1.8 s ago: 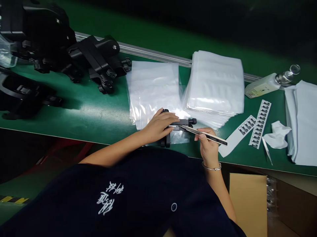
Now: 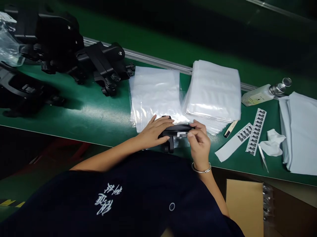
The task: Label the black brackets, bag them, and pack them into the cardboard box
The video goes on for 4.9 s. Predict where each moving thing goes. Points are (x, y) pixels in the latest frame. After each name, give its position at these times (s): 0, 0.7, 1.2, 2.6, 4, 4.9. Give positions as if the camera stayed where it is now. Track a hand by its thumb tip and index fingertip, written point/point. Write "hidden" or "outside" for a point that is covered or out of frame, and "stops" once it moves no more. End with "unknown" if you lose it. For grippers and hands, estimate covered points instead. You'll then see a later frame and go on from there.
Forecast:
black bracket: (175, 130) (173, 130) (173, 130) (174, 131) (174, 131) (197, 136)
small barcode label: (182, 134) (176, 133) (176, 133) (177, 133) (177, 133) (198, 140)
left hand: (167, 137)/(174, 126) (168, 135)/(175, 126) (168, 135)/(174, 126) (166, 138)/(173, 134) (163, 139)/(170, 135) (171, 154)/(180, 145)
right hand: (188, 131)/(186, 136) (181, 131)/(181, 136) (182, 131)/(181, 136) (193, 129)/(189, 135) (191, 131)/(188, 130) (204, 147)/(221, 141)

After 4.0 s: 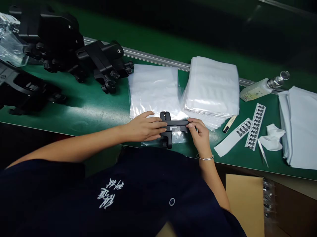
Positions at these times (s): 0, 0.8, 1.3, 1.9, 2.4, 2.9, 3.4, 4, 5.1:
black bracket: (172, 126) (194, 129) (205, 141) (207, 142) (198, 142) (199, 141) (202, 143) (197, 138) (169, 141)
clear plastic bag: hidden (160, 115) (158, 109) (156, 102) (146, 122) (146, 122) (143, 117) (149, 111) (162, 121)
small barcode label: (176, 128) (195, 133) (207, 146) (209, 147) (199, 146) (201, 145) (204, 147) hidden (172, 139)
left hand: (162, 134)/(168, 130) (171, 150)/(179, 141) unknown
right hand: (190, 126)/(187, 126) (201, 140)/(216, 132) (211, 153)/(239, 152) (212, 154)/(236, 154) (205, 153)/(223, 147) (206, 152)/(220, 145) (211, 153)/(227, 147) (215, 143)/(214, 135) (182, 145)/(181, 138)

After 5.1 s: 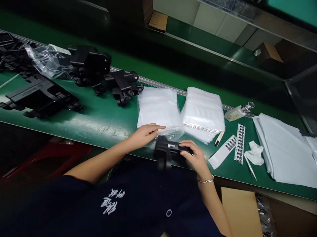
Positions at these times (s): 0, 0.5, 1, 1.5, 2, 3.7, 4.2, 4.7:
black bracket: (170, 149) (182, 136) (163, 145) (159, 143) (213, 181) hidden hidden hidden
black bracket: (50, 99) (50, 99) (50, 99) (50, 99) hidden (56, 92) (108, 103) (181, 149)
clear plastic bag: (166, 130) (176, 128) (188, 157) (169, 141) (222, 183) hidden hidden hidden
left hand: (157, 133)/(164, 130) (173, 143)/(184, 136) (186, 154)/(199, 145) (158, 144)/(166, 125) (196, 174)/(219, 160) (25, 80)/(40, 84) (107, 103)/(113, 100) (182, 142)/(185, 137)
right hand: (182, 152)/(180, 147) (185, 144)/(186, 137) (171, 151)/(169, 140) (198, 145)/(217, 127) (222, 192)/(218, 186) unknown

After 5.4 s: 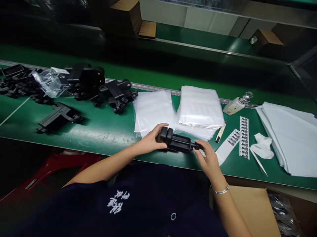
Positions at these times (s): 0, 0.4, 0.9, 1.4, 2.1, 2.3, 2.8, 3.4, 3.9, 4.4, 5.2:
black bracket: (176, 142) (171, 143) (171, 145) (171, 139) (176, 138) (173, 137) (166, 125) (182, 145) (186, 141) (169, 139) (159, 132)
left hand: (169, 145)/(170, 126) (162, 146)/(167, 130) (163, 153)/(165, 135) (162, 132)/(162, 124) (170, 137)/(167, 125) (166, 131)/(165, 124) (152, 112)/(160, 118) (181, 129)/(183, 124) (170, 150)/(173, 125) (164, 127)/(172, 134) (158, 123)/(156, 116)
right hand: (195, 150)/(194, 142) (194, 148)/(192, 140) (189, 145)/(186, 145) (194, 148)/(192, 142) (195, 138)/(190, 146) (191, 139)/(189, 140) (172, 155)/(167, 147) (192, 138)/(182, 138) (207, 150)/(197, 137) (177, 145)/(183, 136) (236, 146)/(239, 144)

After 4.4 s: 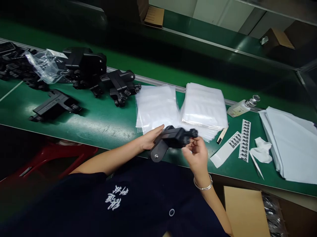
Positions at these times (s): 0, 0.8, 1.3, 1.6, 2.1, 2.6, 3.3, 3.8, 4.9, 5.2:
black bracket: (172, 138) (160, 129) (165, 131) (165, 131) (165, 131) (165, 131) (168, 133) (170, 134) stops
half-used label strip: (226, 149) (224, 150) (210, 163) (213, 170) (205, 161) (205, 156) (228, 145) stops
small barcode label: hidden hidden hidden hidden (216, 161) (232, 146) (183, 135) (171, 137) stops
left hand: (167, 125)/(175, 133) (161, 121)/(159, 113) (199, 163)/(206, 159) (207, 169)/(215, 165) (214, 160)/(214, 159) (214, 163)/(215, 157) (162, 129)/(167, 124) (166, 134)/(171, 128) (166, 144)/(170, 142) (170, 143)/(174, 141)
right hand: (181, 146)/(187, 137) (237, 149)/(239, 147) (216, 177)/(218, 173) (214, 176)/(214, 175) (218, 165)/(218, 161) (220, 159)/(227, 149) (190, 135)/(186, 137) (177, 135)/(175, 140) (179, 135)/(177, 139) (180, 142)/(182, 129)

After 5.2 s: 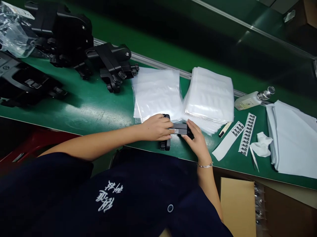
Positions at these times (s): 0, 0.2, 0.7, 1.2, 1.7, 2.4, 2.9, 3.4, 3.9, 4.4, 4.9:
black bracket: (172, 129) (174, 130) (173, 131) (207, 138) (218, 143) (214, 139) (213, 142) (218, 153) (196, 154) (198, 142) (175, 133)
clear plastic bag: hidden hidden (160, 102) (156, 109) (152, 115) (161, 123) (166, 128) (168, 128) (168, 127) (181, 135) (185, 141)
small barcode label: (175, 131) (176, 132) (173, 131) (207, 138) (219, 137) (216, 134) (208, 141) (202, 147) (196, 151) (198, 141) hidden
left hand: (172, 137)/(176, 134) (175, 140)/(180, 135) (151, 118)/(154, 114) (168, 150)/(175, 137) (174, 148)/(179, 134) (178, 131)/(180, 123) (163, 124)/(161, 128) (165, 118)/(161, 119) (179, 137)/(177, 141) (179, 139)/(181, 141) (209, 180)/(224, 186)
right hand: (182, 135)/(185, 121) (183, 134)/(186, 121) (179, 138)/(176, 126) (209, 146)/(216, 136) (226, 149)/(226, 138) (224, 145)/(226, 135) (221, 144)/(217, 132) (217, 148)/(212, 133) (204, 158)/(201, 146) (202, 148)/(203, 139) (184, 142)/(185, 129)

